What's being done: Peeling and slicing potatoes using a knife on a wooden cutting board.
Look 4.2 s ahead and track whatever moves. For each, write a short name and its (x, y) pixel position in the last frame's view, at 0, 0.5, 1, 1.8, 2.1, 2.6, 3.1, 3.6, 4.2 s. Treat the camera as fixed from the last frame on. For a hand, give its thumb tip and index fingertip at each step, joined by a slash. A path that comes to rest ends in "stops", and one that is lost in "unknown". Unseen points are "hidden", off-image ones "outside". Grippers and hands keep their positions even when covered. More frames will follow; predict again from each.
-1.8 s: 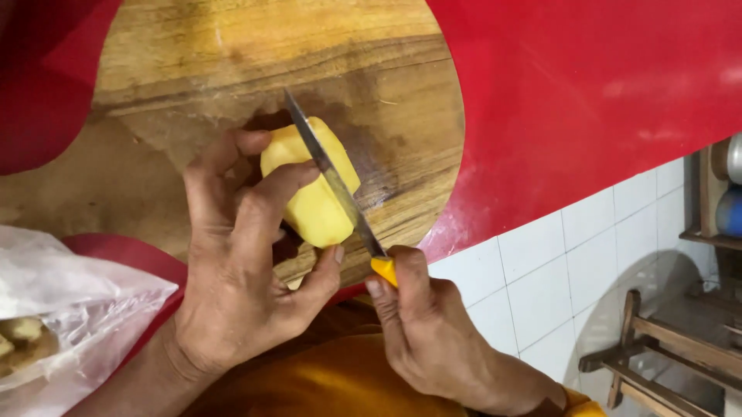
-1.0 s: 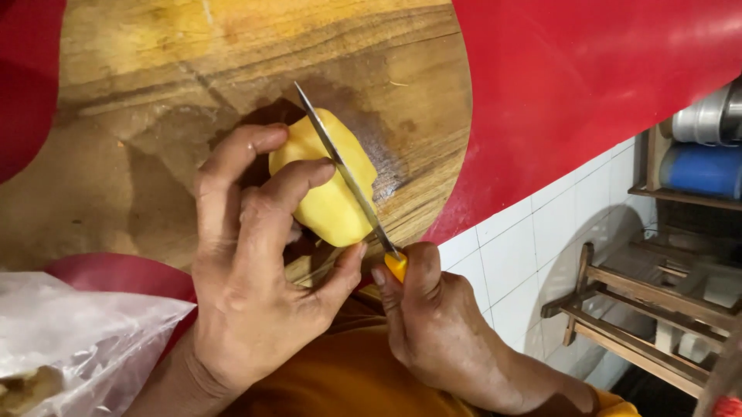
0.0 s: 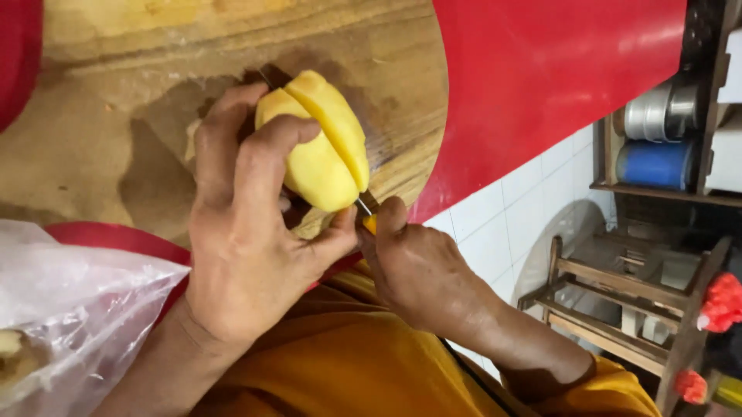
yellow-handled knife: (359, 202) (365, 218) (376, 162) (364, 180) (356, 171) (377, 180) (357, 219) (351, 222) (452, 183)
peeled potato: (313, 145) (332, 155) (323, 145) (314, 136) (312, 138) (317, 140) (308, 188) stops
broad peeled potato slice: (337, 122) (352, 134) (392, 81) stops
left hand: (328, 198)/(303, 131) (354, 202)/(335, 148) (372, 186)/(320, 78) (330, 180)/(307, 126) (345, 178)/(303, 121) (308, 173)/(298, 67) (284, 221)/(282, 186) (289, 215)/(289, 187) (378, 197)/(324, 117)
right hand: (377, 255)/(380, 229) (374, 259)/(373, 227) (393, 211)/(416, 205) (383, 239)/(412, 229) (373, 216)/(390, 192) (395, 223)/(420, 224) (386, 275)/(400, 249) (377, 279)/(401, 266) (444, 235)/(442, 253)

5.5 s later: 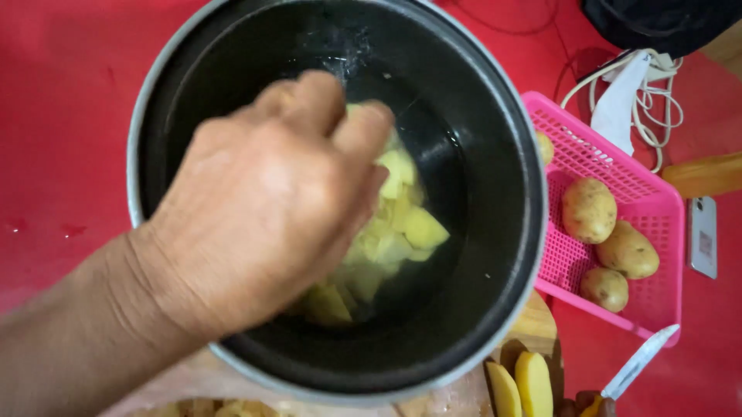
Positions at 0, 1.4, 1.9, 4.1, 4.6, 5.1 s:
yellow-handled knife: (624, 378) outside outside hidden (582, 402) outside
broad peeled potato slice: (534, 386) (534, 386) (534, 386) (534, 386) (534, 386) (533, 401)
thick peeled potato wedge: (504, 390) outside outside hidden hidden hidden
left hand: (379, 180)/(361, 148) outside outside (352, 212)/(380, 170) (521, 290)/(540, 227) outside/(577, 386)
right hand: (586, 370)/(564, 380) outside outside unknown

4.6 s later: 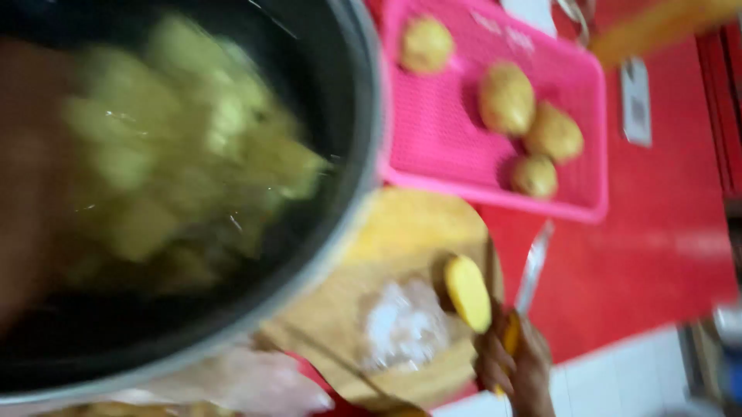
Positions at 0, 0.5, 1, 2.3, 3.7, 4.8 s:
yellow-handled knife: (525, 292) (531, 308) (481, 348) (435, 357) (434, 398) (498, 359)
broad peeled potato slice: (468, 292) (474, 303) (420, 331) (412, 335) (411, 366) (420, 381)
left hand: (388, 190)/(382, 105) (481, 339)/(509, 278) (428, 373)/(433, 371) (414, 359)/(404, 341) (392, 392)/(403, 381) (417, 393)/(430, 375)
right hand: (519, 314)/(502, 339) (527, 332)/(502, 343) (482, 388)/(480, 389) (440, 409)/(467, 404) outside (492, 394)/(490, 407)

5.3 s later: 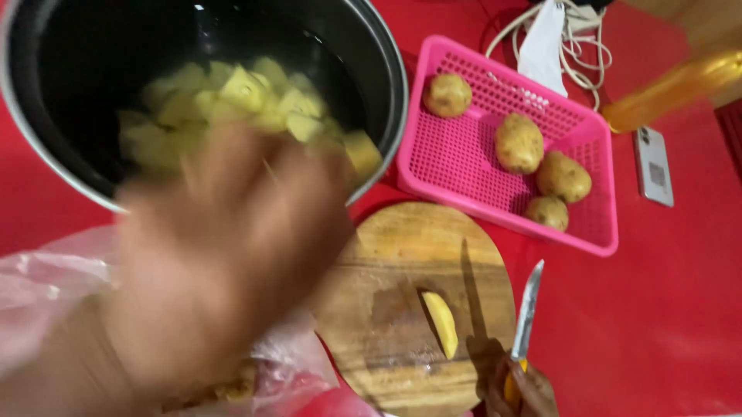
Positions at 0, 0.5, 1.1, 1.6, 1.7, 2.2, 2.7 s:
yellow-handled knife: (523, 336) (527, 333) (513, 341) (446, 384) (446, 387) (440, 398) (514, 371)
thin peeled potato wedge: (442, 323) (442, 323) (448, 333) (432, 352) (431, 354) (436, 354) (441, 347)
left hand: (311, 193)/(332, 182) (286, 87)/(229, 60) (423, 319)/(448, 306) (415, 370)/(419, 353) (416, 368)/(427, 346) (418, 365)/(427, 346) (442, 362)/(440, 348)
right hand: (517, 367)/(502, 367) (507, 365)/(488, 359) (505, 370)/(493, 378) outside outside outside (503, 415)/outside

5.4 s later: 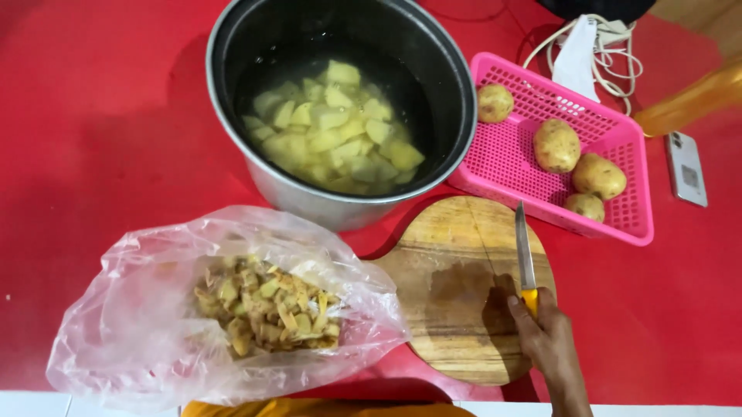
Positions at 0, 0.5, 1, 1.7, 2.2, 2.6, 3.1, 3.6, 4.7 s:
yellow-handled knife: (526, 269) (660, 281) (546, 122) (427, 276) (409, 305) (455, 279) outside outside (293, 401)
large unpeeled potato: (556, 146) (556, 146) (556, 143) (400, 294) (251, 351) (228, 364) outside outside (224, 412)
right hand: (514, 300)/(525, 313) (612, 292)/(622, 295) (540, 162)/(558, 122) (422, 313)/(406, 226) (387, 313)/(363, 289) (463, 254)/(418, 273) outside/(314, 377) outside/(295, 378) outside/(304, 352)

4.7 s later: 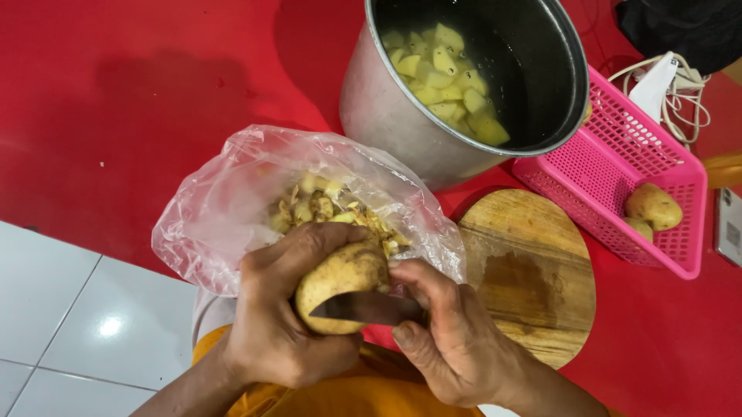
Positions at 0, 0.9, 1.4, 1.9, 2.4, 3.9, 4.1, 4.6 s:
yellow-handled knife: (383, 308) (382, 247) (374, 241) (371, 318) (369, 305) (411, 245) (415, 245) (453, 267)
large unpeeled potato: (342, 288) (320, 307) (300, 255) (329, 286) (334, 278) (361, 247) (368, 245) (399, 257)
left hand: (350, 324)/(360, 240) (332, 350)/(346, 260) (312, 297)/(307, 202) (318, 340)/(363, 253) (320, 327)/(361, 244) (349, 294)/(390, 216) (358, 288)/(398, 218) (394, 301)/(425, 210)
right hand: (401, 330)/(399, 267) (380, 243)/(374, 232) (387, 270)/(374, 233) (402, 334)/(381, 263) (389, 320)/(374, 253) (425, 281)/(432, 295) (423, 282)/(433, 298) (446, 297)/(446, 299)

